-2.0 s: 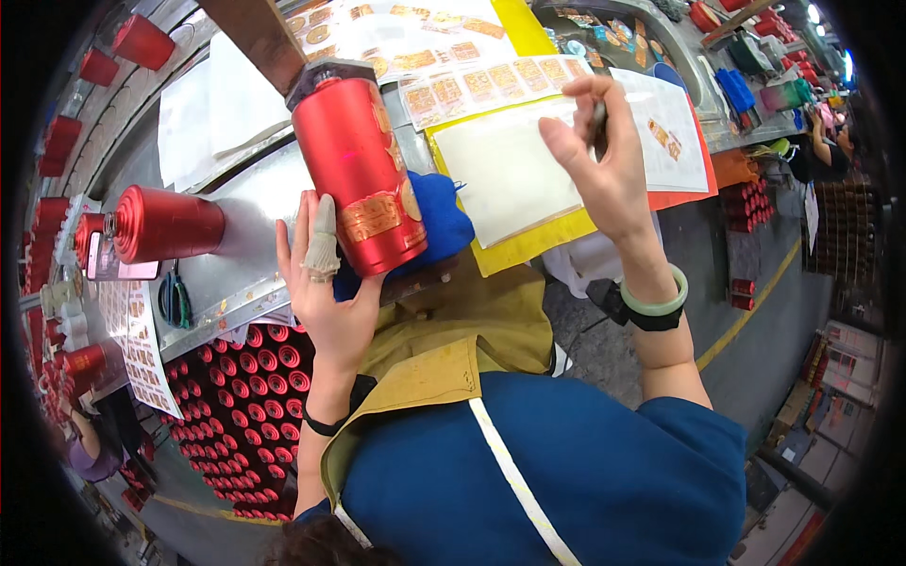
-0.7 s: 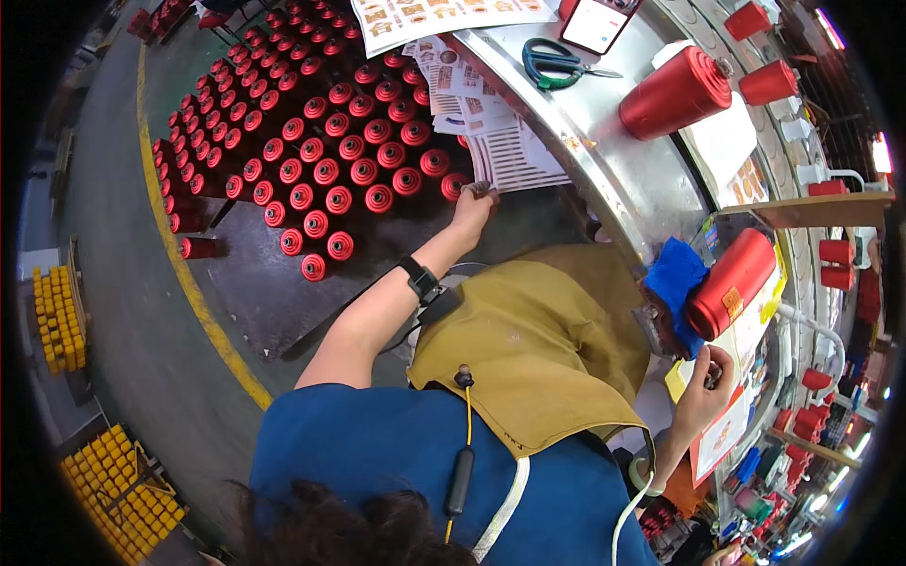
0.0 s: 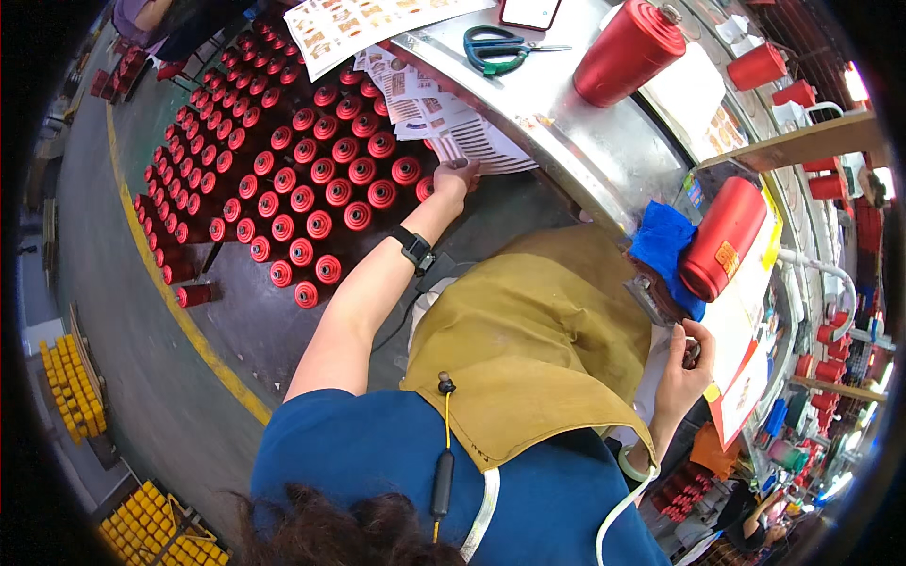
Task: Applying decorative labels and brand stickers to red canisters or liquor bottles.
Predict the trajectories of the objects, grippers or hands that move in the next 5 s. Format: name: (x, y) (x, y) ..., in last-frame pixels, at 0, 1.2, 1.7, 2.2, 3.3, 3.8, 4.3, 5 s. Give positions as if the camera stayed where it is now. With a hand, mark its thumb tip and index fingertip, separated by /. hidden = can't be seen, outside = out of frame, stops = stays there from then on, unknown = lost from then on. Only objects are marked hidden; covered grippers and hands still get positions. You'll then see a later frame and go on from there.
red bottle with gold decals: (723, 238) (723, 238) (723, 238) (723, 238) (723, 238) (723, 238) (727, 237) (749, 246)
gold-striped decal sheet: (481, 146) (475, 156) (389, 215) (615, 230) (771, 339) (752, 325) hidden hidden
dark flat squeegee: (691, 352) (663, 347) (664, 344) (682, 345) hidden hidden (754, 342) (752, 241)
left hand: (477, 160)/(471, 163) (447, 167)/(441, 159) (330, 220)/(334, 220) (477, 192)/(490, 183) (667, 185)/(675, 162) (674, 232)/(675, 183) (653, 267)/(688, 205) (681, 283)/(716, 204)
right hand: (678, 328)/(683, 326) (647, 324)/(654, 321) (648, 320)/(654, 317) (673, 326)/(674, 296) (780, 368)/(783, 359) (765, 345)/(769, 341) (752, 330)/(752, 323) (747, 264)/(755, 254)

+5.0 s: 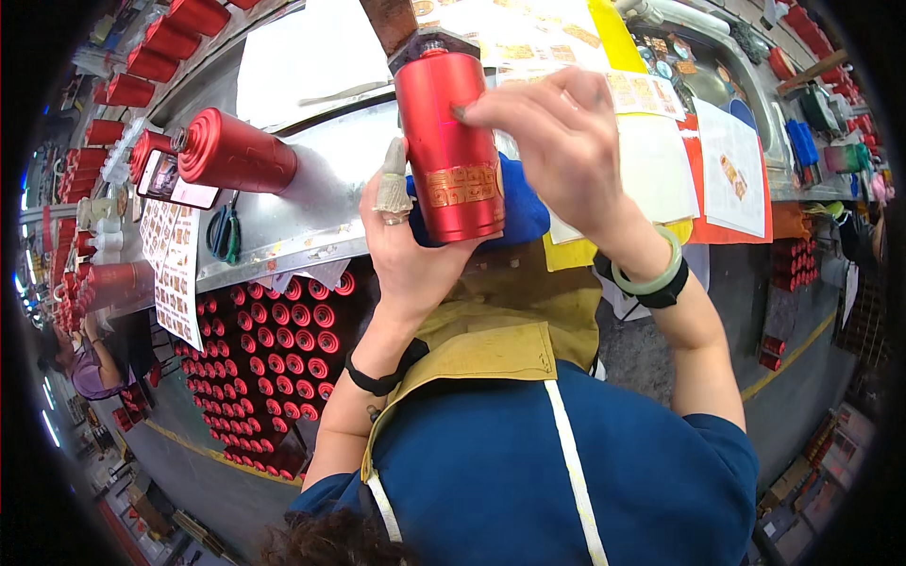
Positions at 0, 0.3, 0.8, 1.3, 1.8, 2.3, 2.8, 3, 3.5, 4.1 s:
dark flat squeegee: (467, 115) (476, 114) (467, 143) (458, 171) (500, 136) (460, 261) (515, 197) (527, 187) (566, 159) (653, 180)
left hand: (484, 215)/(396, 143) (478, 228)/(396, 147) (467, 218)/(400, 146) (464, 223)/(394, 151) (455, 223)/(403, 148) (450, 226)/(408, 151) (461, 225)/(406, 160) (459, 225)/(411, 158) (468, 220)/(411, 152) (448, 229)/(407, 157)
right hand: (500, 135)/(485, 123) (507, 117)/(491, 107) (481, 237)/(466, 229) (489, 178)/(476, 173) (509, 142)/(501, 127) (500, 257)/(488, 257) (514, 179)/(523, 166) (531, 166)/(542, 153) (574, 150)/(579, 127) (600, 185)/(621, 171)

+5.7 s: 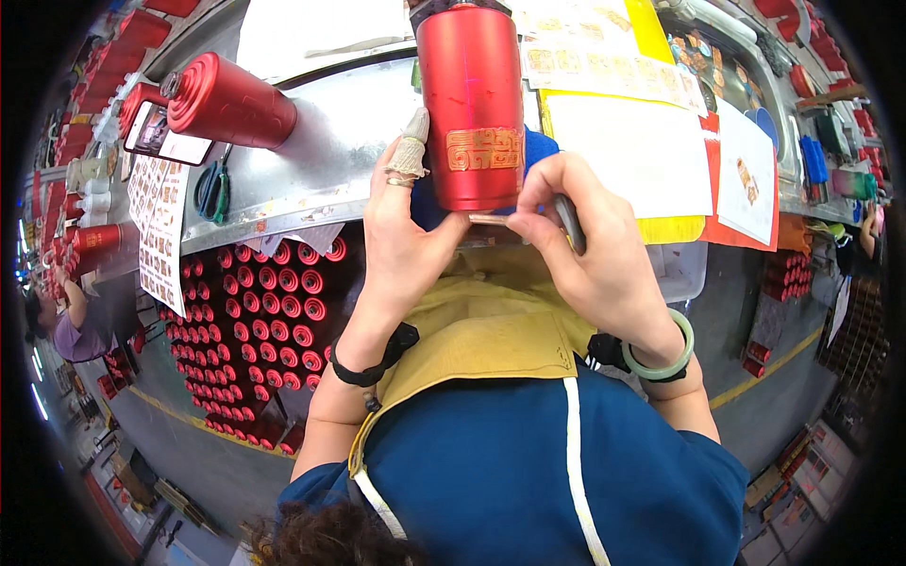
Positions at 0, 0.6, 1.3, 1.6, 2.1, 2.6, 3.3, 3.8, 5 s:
red bottle with gold decals: (473, 108) (474, 112) (473, 105) (482, 99) (479, 84) (483, 105) stops
dark flat squeegee: (569, 222) (566, 210) (564, 201) (577, 197) hidden hidden hidden hidden hidden
thin gold decal strip: (490, 219) (494, 212) (488, 204) (521, 194) hidden hidden hidden hidden hidden
left hand: (465, 198)/(421, 117) (473, 213)/(417, 131) (455, 207)/(409, 134) (490, 220)/(500, 199) (521, 197)/(516, 193) (385, 204)/(369, 193) (328, 209)/(323, 222) (322, 195)/(320, 196) (249, 220)/(263, 202)
right hand: (521, 219)/(534, 198) (520, 209)/(535, 191) (519, 199)/(526, 180) (534, 192)/(539, 178) (599, 147)/(594, 166) (608, 112)/(608, 141) stops

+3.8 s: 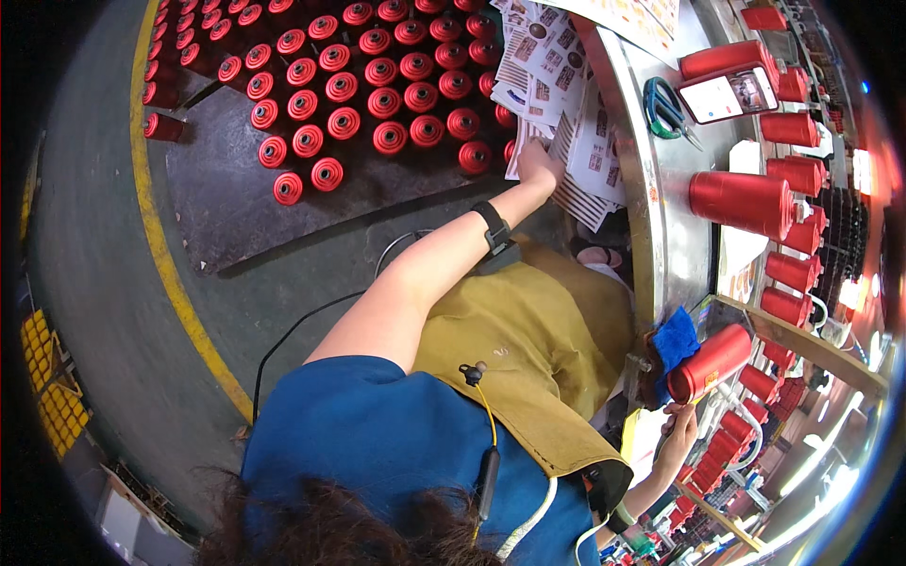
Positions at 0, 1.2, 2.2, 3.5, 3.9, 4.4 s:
left hand: (555, 155)/(546, 146) (503, 48)/(516, 62) (530, 63)/(522, 58) (493, 42)/(485, 31) (502, 40)/(505, 35) (498, 40)/(503, 35)
right hand: (691, 405)/(668, 410) (693, 407)/(670, 407) (688, 415)/(665, 414) (687, 430)/(665, 430) stops

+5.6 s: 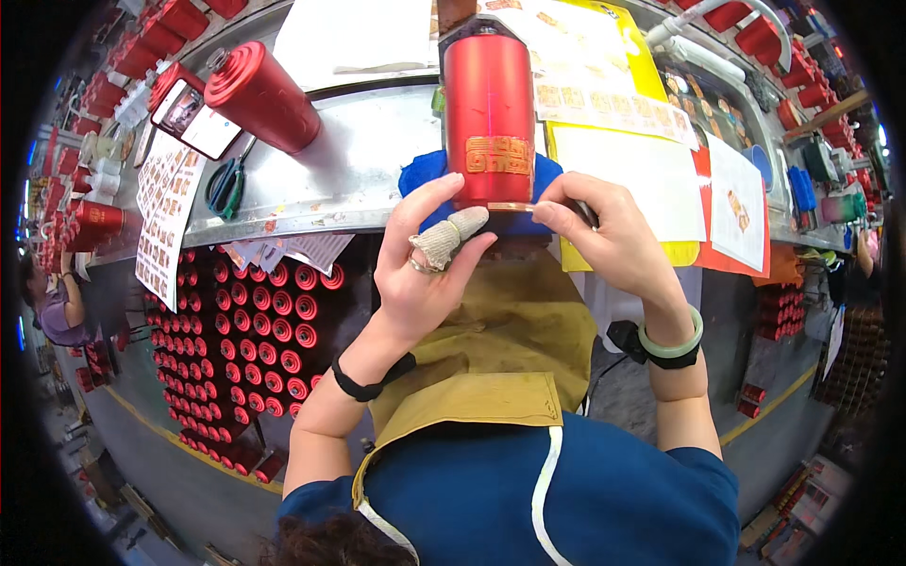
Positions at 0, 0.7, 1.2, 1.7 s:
left hand: (485, 237)/(477, 208) (471, 208)/(474, 187) (472, 212)/(481, 199) (461, 216)/(465, 189)

